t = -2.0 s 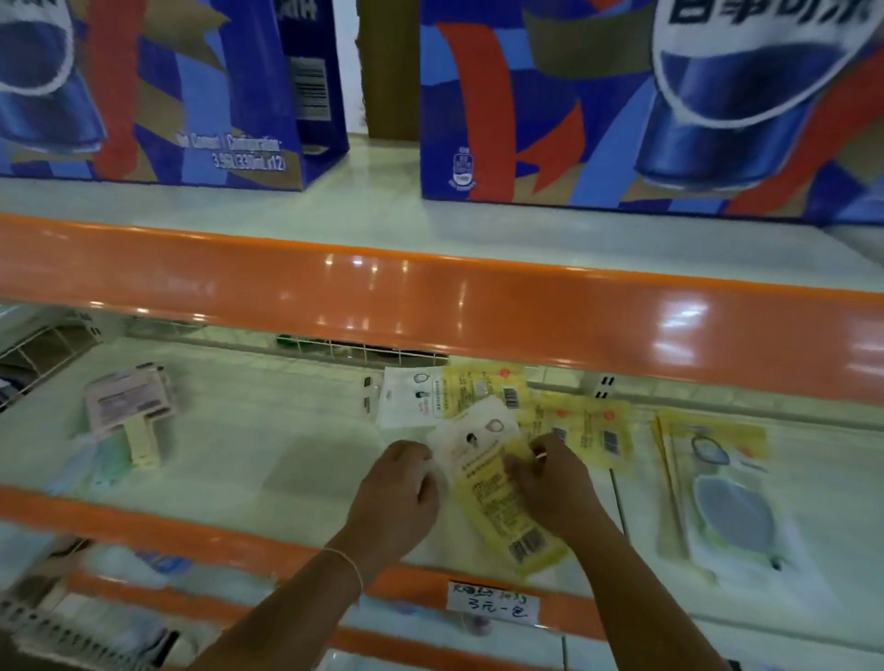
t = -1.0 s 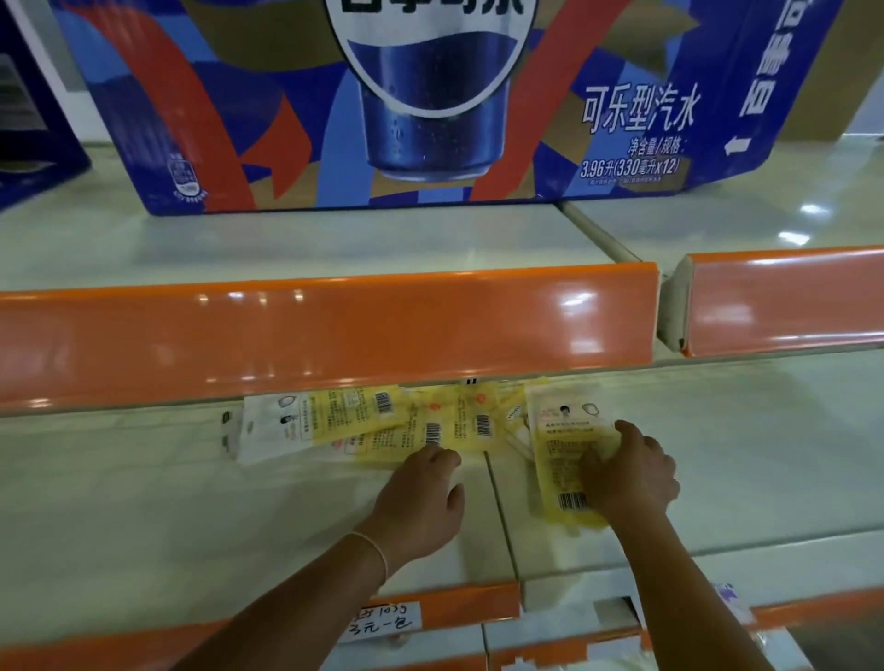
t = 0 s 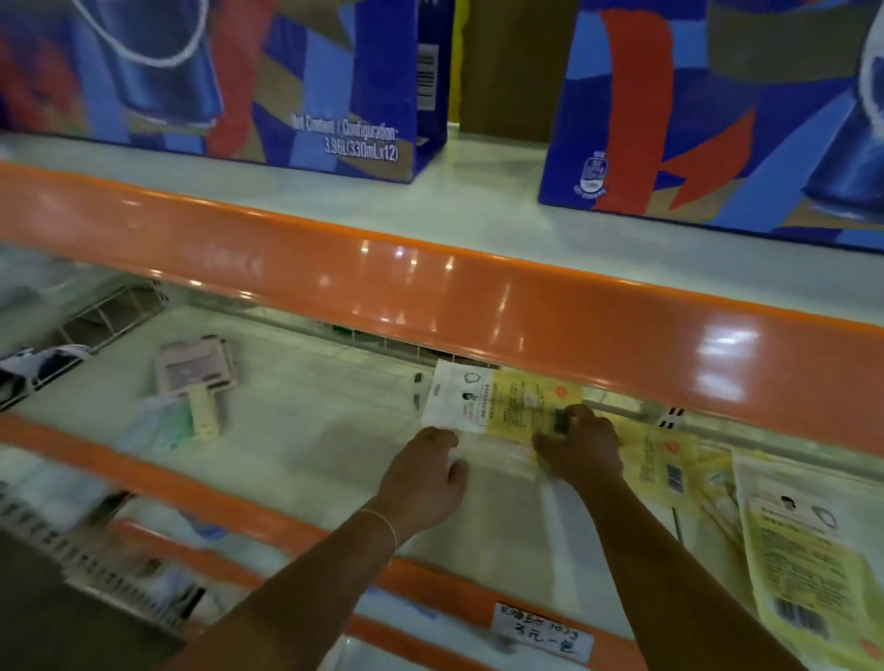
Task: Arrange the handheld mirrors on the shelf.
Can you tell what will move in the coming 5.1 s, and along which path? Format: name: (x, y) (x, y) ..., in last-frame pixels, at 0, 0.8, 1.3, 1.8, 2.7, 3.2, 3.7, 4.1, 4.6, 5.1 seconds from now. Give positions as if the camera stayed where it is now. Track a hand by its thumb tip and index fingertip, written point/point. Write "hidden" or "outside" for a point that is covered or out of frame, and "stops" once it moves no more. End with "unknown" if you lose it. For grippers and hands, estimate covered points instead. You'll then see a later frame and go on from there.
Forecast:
yellow and white mirror packet: (500, 404) (467, 426) (373, 445) (241, 401) (169, 384) (181, 386) stops
yellow and white mirror packet: (585, 453) (585, 453) (585, 453) (585, 453) (585, 453) (477, 419) (469, 424) (469, 448) (527, 494) (747, 569)
left hand: (466, 455)/(457, 432) (447, 427)/(453, 448) (337, 419)/(348, 414) (187, 377)/(200, 372) (215, 337)/(201, 327) (387, 420)/(389, 413) (410, 444)/(416, 440) (415, 442)/(417, 453) (487, 435)/(487, 458) (649, 490)/(652, 500)
right hand: (535, 433)/(558, 427) (474, 489)/(472, 480) (410, 481)/(421, 474) (257, 415)/(254, 395) (375, 397)/(388, 385) (445, 453)/(460, 424) (469, 446)/(518, 419) (460, 455)/(490, 444) (544, 481)/(541, 486) (788, 558)/(788, 542)

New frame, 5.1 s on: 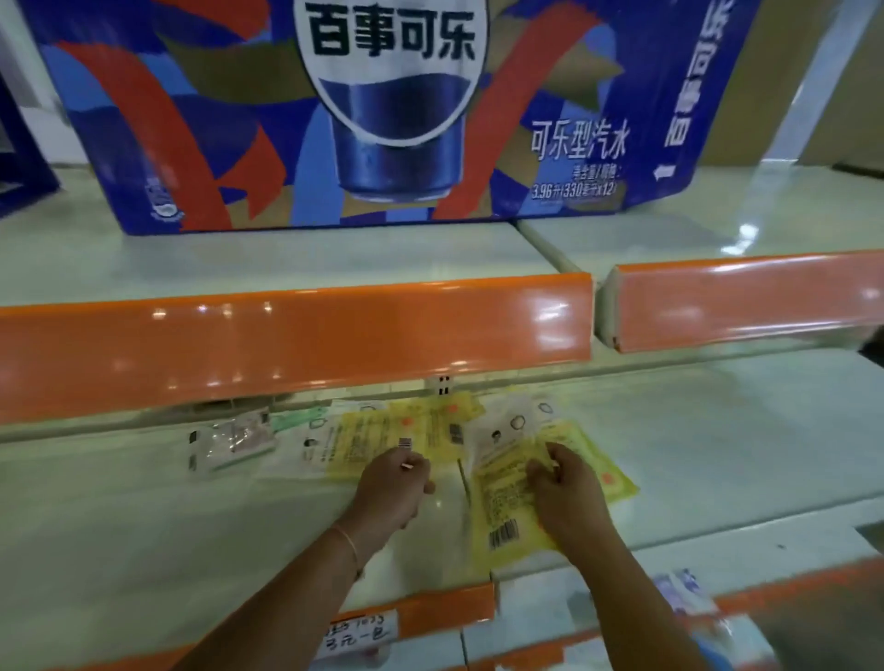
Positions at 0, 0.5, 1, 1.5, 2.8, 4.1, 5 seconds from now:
yellow and white mirror packet: (514, 484) (549, 457) (552, 459) (552, 459) (552, 459) hidden hidden
yellow and white mirror packet: (356, 441) (356, 441) (356, 441) (330, 450) (363, 521) (528, 454) (531, 456)
yellow and white mirror packet: (435, 422) (435, 422) (435, 422) (435, 422) (435, 422) (415, 454) (468, 461)
left hand: (424, 456)/(429, 463) (427, 476)/(430, 489) (360, 482)/(366, 492) (268, 509)/(276, 512) (339, 483)/(325, 509) (408, 496)/(398, 471) (484, 494)/(475, 469)
right hand: (527, 463)/(531, 450) (579, 444)/(586, 430) (454, 447)/(462, 427) (376, 464)/(390, 436) (401, 505)/(417, 472) (509, 466)/(530, 435) (516, 469)/(548, 430)

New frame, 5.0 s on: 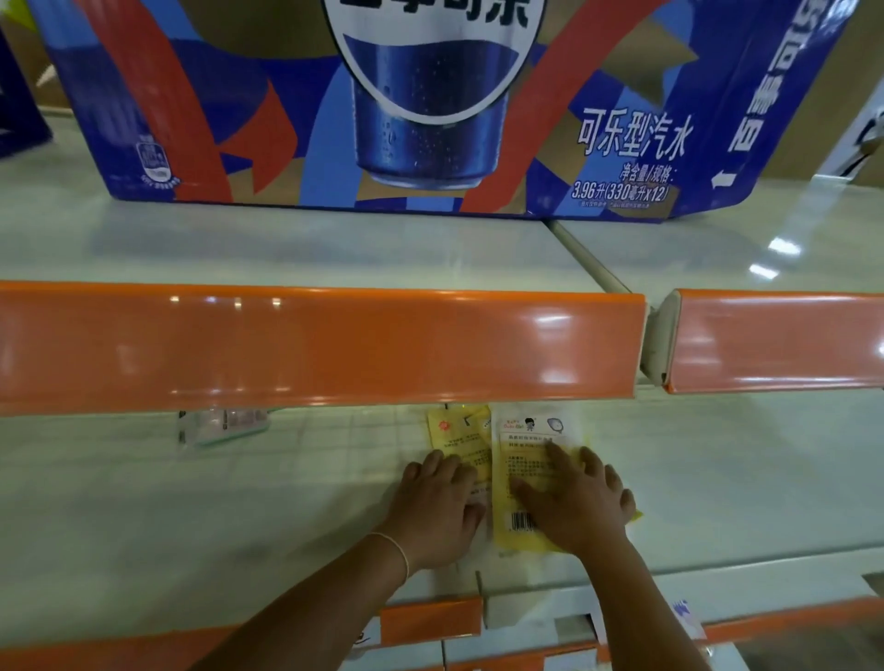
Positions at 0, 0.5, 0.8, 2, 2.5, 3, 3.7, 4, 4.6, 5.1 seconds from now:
yellow and white mirror packet: outside outside outside outside outside outside outside outside outside (64, 561)
yellow and white mirror packet: (536, 473) (536, 464) (536, 462) (560, 463) stops
green mirror with pink backing card: (228, 423) (228, 423) (228, 423) (234, 417) (218, 452) (170, 486) outside outside outside outside
left hand: (479, 500)/(472, 473) (451, 492)/(438, 483) (428, 494)/(416, 485) (142, 489)/(150, 466) (108, 516)/(142, 490) (41, 561)/(72, 525) outside outside outside (14, 487)/(35, 447)
right hand: (515, 478)/(551, 440) (521, 476)/(550, 442) (523, 476)/(551, 451) (266, 429)/(273, 421) (229, 498)/(248, 505) (158, 544)/(184, 568) outside outside outside (64, 550)/(77, 526)

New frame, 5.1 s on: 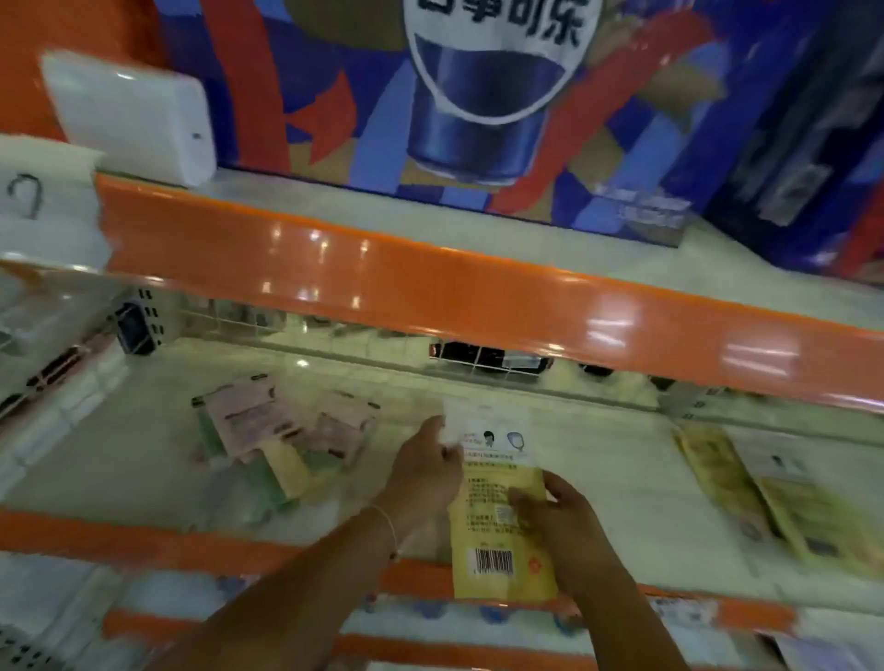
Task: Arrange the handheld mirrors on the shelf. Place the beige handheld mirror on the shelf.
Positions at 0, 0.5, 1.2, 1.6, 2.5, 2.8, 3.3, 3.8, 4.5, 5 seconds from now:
yellow and white mirror packet: (497, 505) (727, 512) (775, 510) (784, 514) hidden hidden hidden hidden hidden hidden
green mirror with pink backing card: (338, 429) (338, 429) (338, 429) (338, 429) (343, 424) (360, 412) (391, 409) stops
beige handheld mirror: (256, 426) (256, 426) (256, 426) (256, 426) (268, 421) (314, 425) (358, 426) (375, 421) (205, 437) (213, 429)
green handheld mirror: hidden hidden hidden (309, 480) (256, 477) (280, 476) (264, 447) (248, 416) stops
left hand: (457, 440)/(446, 410) (619, 492)/(616, 460) (661, 497)/(655, 466) (583, 494)/(578, 475) (241, 424)/(200, 388) (289, 427)/(252, 394) (322, 431)/(307, 406) (304, 431)/(297, 404) (182, 409)/(180, 380) (210, 421)/(213, 416)
right hand: (510, 497)/(507, 480) (744, 517)/(746, 485) (770, 494)/(775, 466) (612, 515)/(603, 494) (347, 469)/(362, 449) (362, 456)/(368, 445) (352, 481)/(376, 466) (377, 468)/(384, 454) (213, 471)/(212, 467) (174, 501)/(179, 488)

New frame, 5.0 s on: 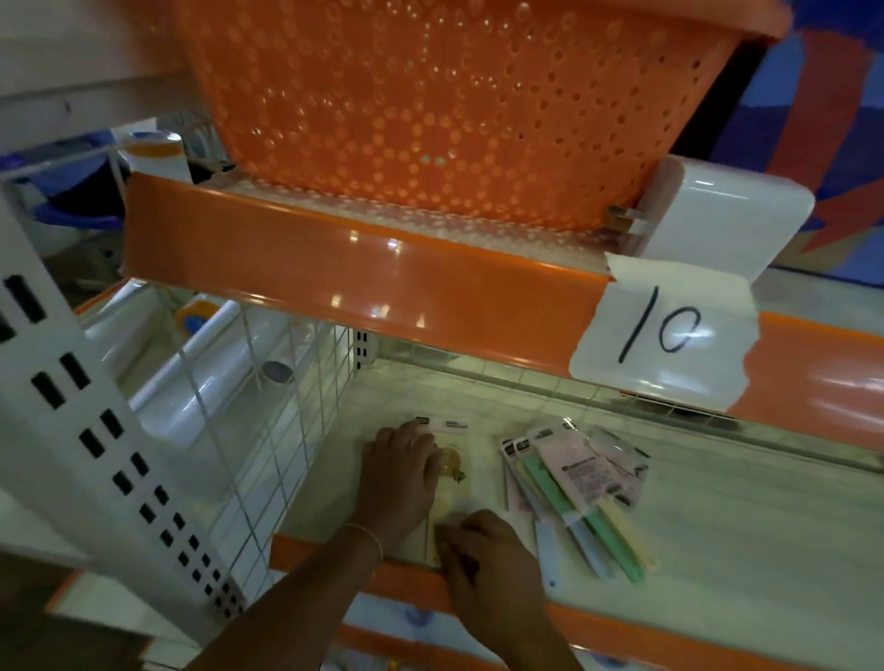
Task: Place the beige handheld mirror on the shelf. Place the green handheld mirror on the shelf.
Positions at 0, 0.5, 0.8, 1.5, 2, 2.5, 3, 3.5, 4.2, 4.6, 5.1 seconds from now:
beige handheld mirror: (580, 473) (580, 473) (574, 465) (607, 472) (587, 450) (455, 450) (435, 458) stops
green handheld mirror: (552, 487) (552, 487) (552, 487) (552, 487) (552, 487) (552, 487) (552, 487) (552, 487) (552, 487) (552, 487) (601, 483)
left hand: (439, 458)/(430, 449) (455, 485)/(439, 445) (454, 486)/(443, 464) (552, 518)/(547, 469) (534, 480)/(528, 446) (431, 425)/(432, 407) (401, 453)/(400, 461) (398, 465)/(397, 472) (393, 476)/(395, 481) (393, 473)/(393, 484) (528, 507)/(527, 467)
right hand: (440, 546)/(432, 530) (471, 528)/(466, 523) (539, 495)/(581, 462) (572, 502)/(608, 488) (573, 481)/(592, 477) (484, 466)/(471, 462) (457, 466)/(460, 486) (464, 490)/(461, 509) (461, 495)/(461, 515) (460, 494)/(461, 516) (535, 506)/(578, 462)

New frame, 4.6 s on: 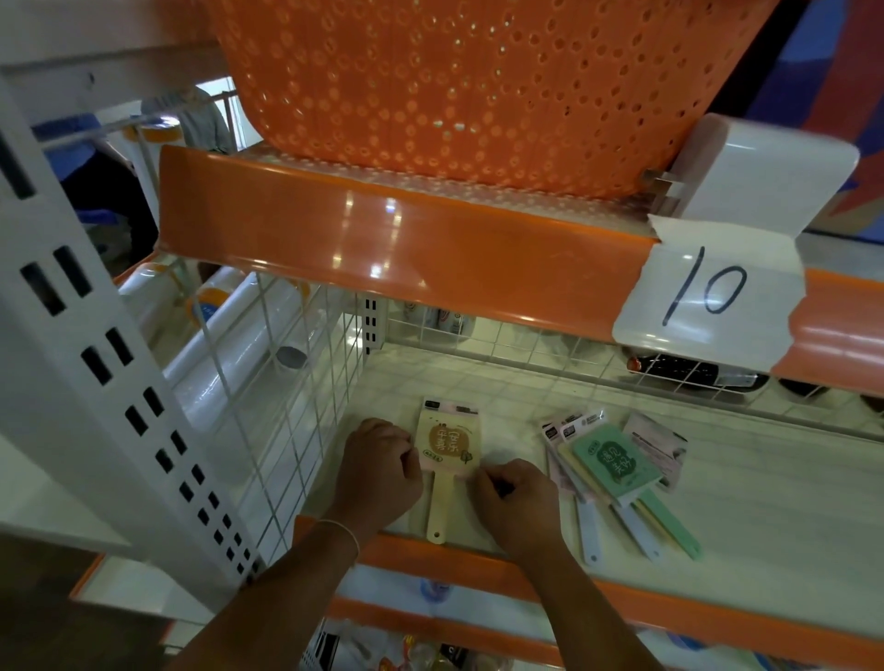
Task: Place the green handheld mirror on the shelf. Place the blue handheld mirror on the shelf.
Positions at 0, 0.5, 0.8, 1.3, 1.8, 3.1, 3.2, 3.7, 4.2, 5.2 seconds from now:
green handheld mirror: (616, 463) (635, 459) (707, 473) (751, 484) (620, 467) (520, 459) stops
beige handheld mirror: hidden hidden hidden (675, 473) (675, 473) (675, 473) (675, 473) (649, 463) (644, 473) (436, 438)
left hand: (409, 455)/(408, 465) (545, 483)/(542, 445) (599, 478)/(619, 466) (627, 476)/(634, 479) (455, 427)/(451, 413) (430, 458)/(417, 429) (431, 459)/(415, 431) (438, 459)/(419, 427) (446, 468)/(431, 432) (401, 450)/(403, 452)
right hand: (476, 473)/(478, 494) (550, 482)/(591, 439) (595, 493)/(625, 455) (658, 501)/(667, 472) (552, 481)/(576, 454) (508, 480)/(518, 461) (506, 483)/(519, 460) (612, 475)/(632, 449) (607, 487)/(632, 468) (427, 441)/(454, 442)

